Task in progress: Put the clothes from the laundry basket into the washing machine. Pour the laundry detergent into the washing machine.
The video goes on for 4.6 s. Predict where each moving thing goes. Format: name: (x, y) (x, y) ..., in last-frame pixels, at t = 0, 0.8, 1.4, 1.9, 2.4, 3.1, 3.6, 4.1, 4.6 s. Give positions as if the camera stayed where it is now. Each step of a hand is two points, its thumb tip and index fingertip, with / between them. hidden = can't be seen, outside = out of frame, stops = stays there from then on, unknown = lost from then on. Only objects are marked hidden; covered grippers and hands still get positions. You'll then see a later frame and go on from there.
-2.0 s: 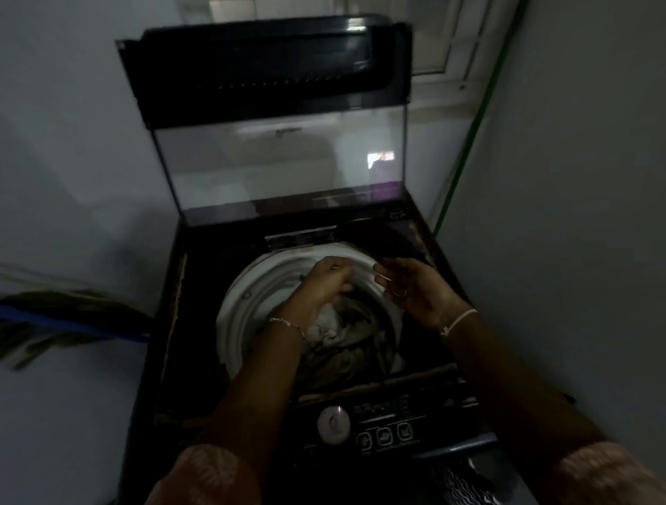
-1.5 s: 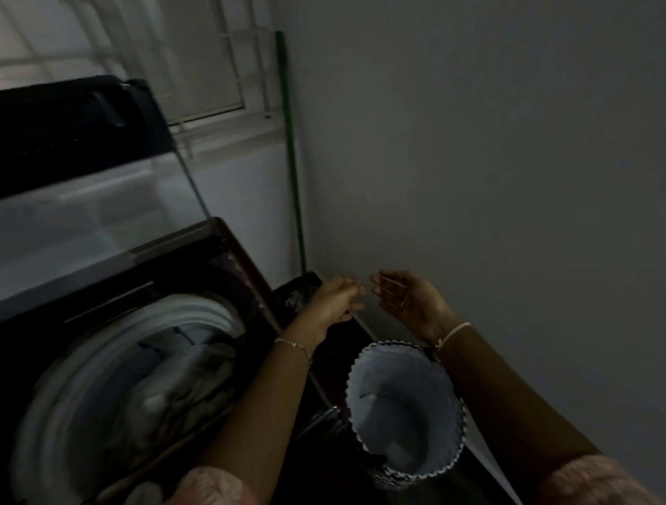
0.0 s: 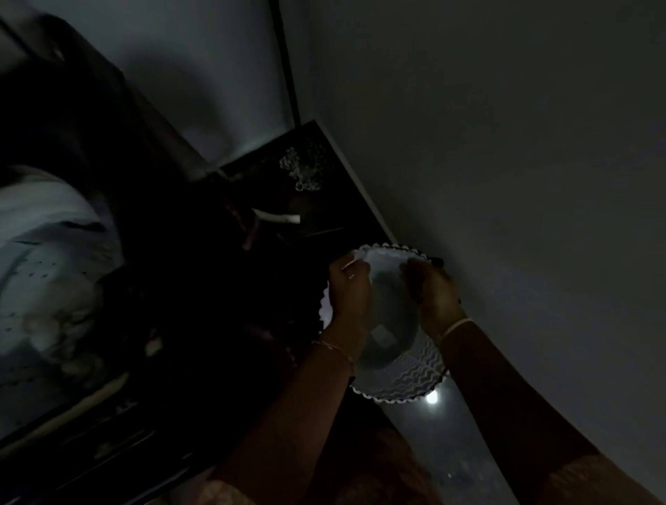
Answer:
left hand: (369, 259)/(358, 252) outside outside outside outside outside outside outside unknown
right hand: (410, 264)/(399, 263) outside outside outside outside outside/(46, 501) outside outside unknown

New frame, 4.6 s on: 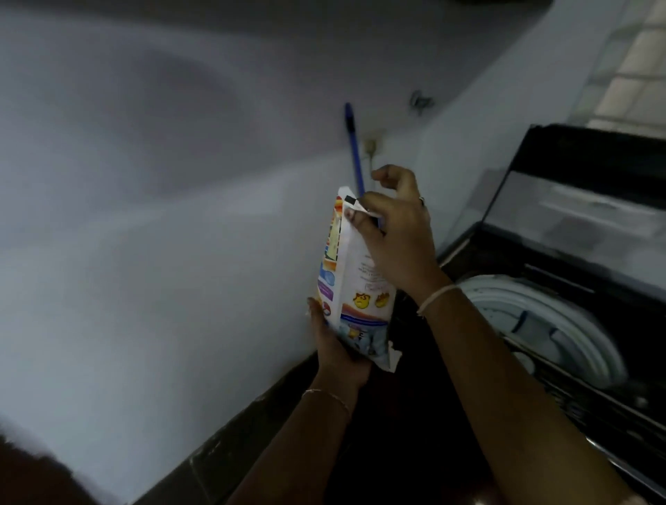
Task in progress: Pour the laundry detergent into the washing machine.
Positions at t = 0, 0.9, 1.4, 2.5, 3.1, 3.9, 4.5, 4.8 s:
colorful detergent packet: (357, 281) (510, 239) (599, 271) (608, 316) (617, 316) (626, 314) (632, 314) (633, 311)
left hand: (318, 290)/(356, 288) (467, 247)/(493, 257) (551, 260)/(578, 271) (587, 286)/(576, 283) (595, 283)/(583, 277) (610, 280)/(588, 274) (615, 280)/(599, 273) (616, 277)/(597, 270)
right hand: (351, 209)/(356, 218) (540, 210)/(560, 223) outside outside outside outside outside outside

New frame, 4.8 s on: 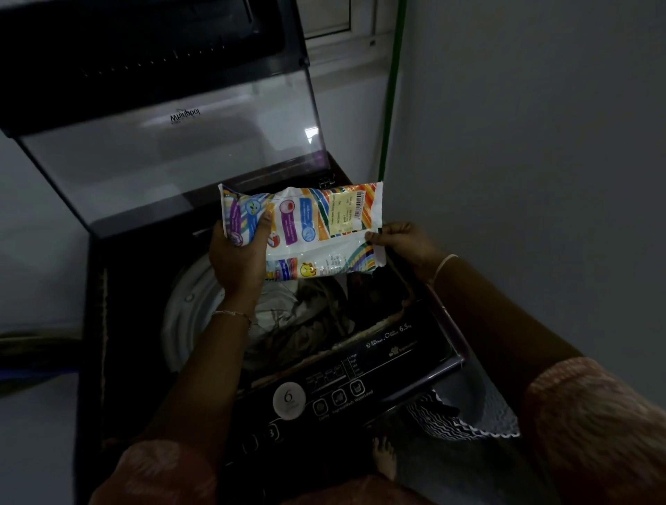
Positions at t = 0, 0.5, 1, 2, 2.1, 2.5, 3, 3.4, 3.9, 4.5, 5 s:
colorful detergent packet: (305, 231) (307, 227) (310, 227) (299, 230) (295, 230) (294, 227) (298, 230) (314, 230) (293, 217) (197, 220) outside
left hand: (266, 213)/(247, 214) (267, 207)/(246, 211) (270, 207)/(249, 209) (255, 212)/(237, 214) (250, 216)/(234, 218) (244, 226)/(236, 228) (252, 245)/(273, 242) (270, 245)/(300, 239) (260, 234)/(293, 237) (132, 170)/(187, 178) outside
right hand: (364, 240)/(366, 244) (368, 232)/(367, 235) (372, 235)/(373, 239) (366, 236)/(366, 239) (361, 236)/(364, 239) (353, 218)/(357, 220) (325, 190)/(333, 196) (310, 166)/(318, 170) (261, 148)/(272, 154) (122, 131)/(127, 135) outside

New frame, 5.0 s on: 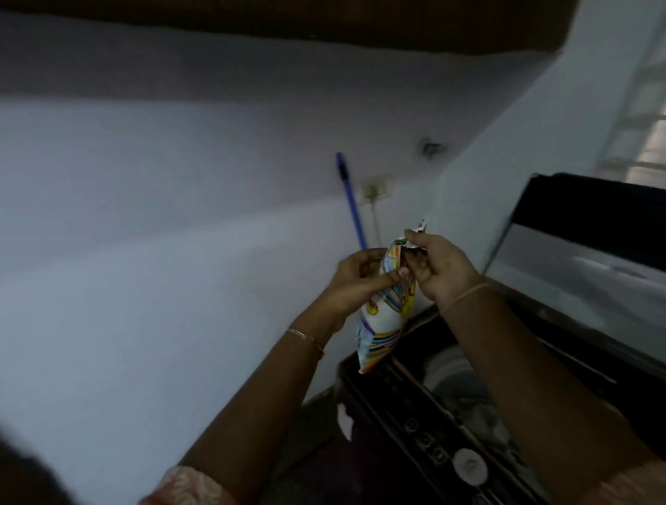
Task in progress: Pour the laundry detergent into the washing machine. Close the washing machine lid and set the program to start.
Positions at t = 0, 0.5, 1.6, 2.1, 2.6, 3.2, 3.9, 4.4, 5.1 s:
colorful detergent packet: (388, 300) (283, 335) (290, 413) (285, 430) (275, 410) (279, 411) (279, 411) hidden hidden
left hand: (403, 273)/(392, 257) (273, 311)/(276, 301) (273, 401)/(269, 402) (265, 413)/(264, 414) (269, 405)/(265, 406) (262, 362)/(255, 358) (262, 299)/(262, 294) (404, 276)/(408, 281) (592, 252)/(576, 228)
right hand: (402, 235)/(404, 241) (279, 286)/(278, 291) (278, 397)/(284, 403) (278, 410)/(285, 416) (271, 395)/(268, 396) (263, 360)/(266, 367) (289, 287)/(290, 281) (436, 302)/(434, 286) (614, 268)/(662, 250)

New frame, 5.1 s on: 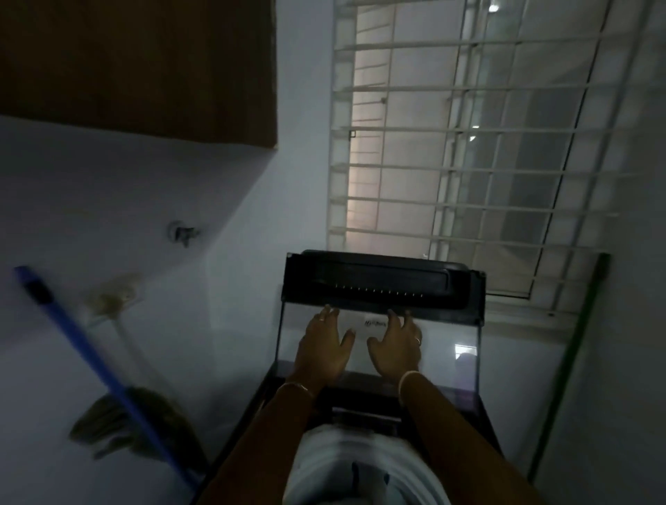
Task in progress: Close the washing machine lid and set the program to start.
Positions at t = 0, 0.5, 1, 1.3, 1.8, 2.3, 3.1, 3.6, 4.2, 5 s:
glass washing machine lid with black handle: (381, 323) (381, 323) (373, 322) (373, 321) (375, 337) (374, 406) (360, 493) outside outside outside
left hand: (353, 327)/(335, 305) (376, 264)/(367, 242) (376, 262)/(366, 250) (376, 260)/(365, 250) (373, 281)/(354, 276) (354, 400)/(331, 386) outside outside outside outside
right hand: (371, 336)/(390, 309) (382, 267)/(402, 245) (381, 270)/(397, 251) (386, 268)/(398, 249) (407, 276)/(403, 275) (416, 419)/(411, 413) outside outside outside outside

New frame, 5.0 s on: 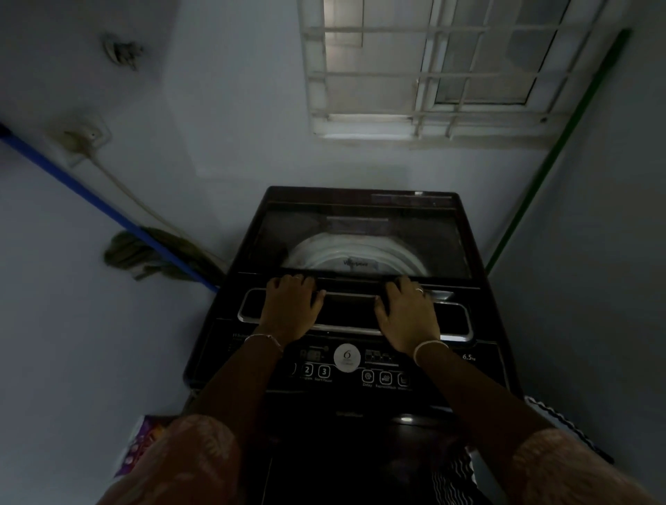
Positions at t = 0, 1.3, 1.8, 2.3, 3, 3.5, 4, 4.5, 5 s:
left hand: (321, 291)/(309, 296) (93, 182)/(75, 149) (99, 153)/(93, 131) (104, 139)/(96, 115) (149, 155)/(115, 121) (224, 181)/(191, 140) (311, 276)/(285, 228) (310, 368)/(298, 319) (298, 414)/(286, 361)
right hand: (379, 299)/(390, 298) (119, 145)/(110, 120) (141, 149)/(138, 119) (175, 189)/(172, 158) (151, 152)/(142, 110) (238, 193)/(235, 143) (339, 293)/(343, 246) (381, 406)/(420, 327) (390, 416)/(445, 337)

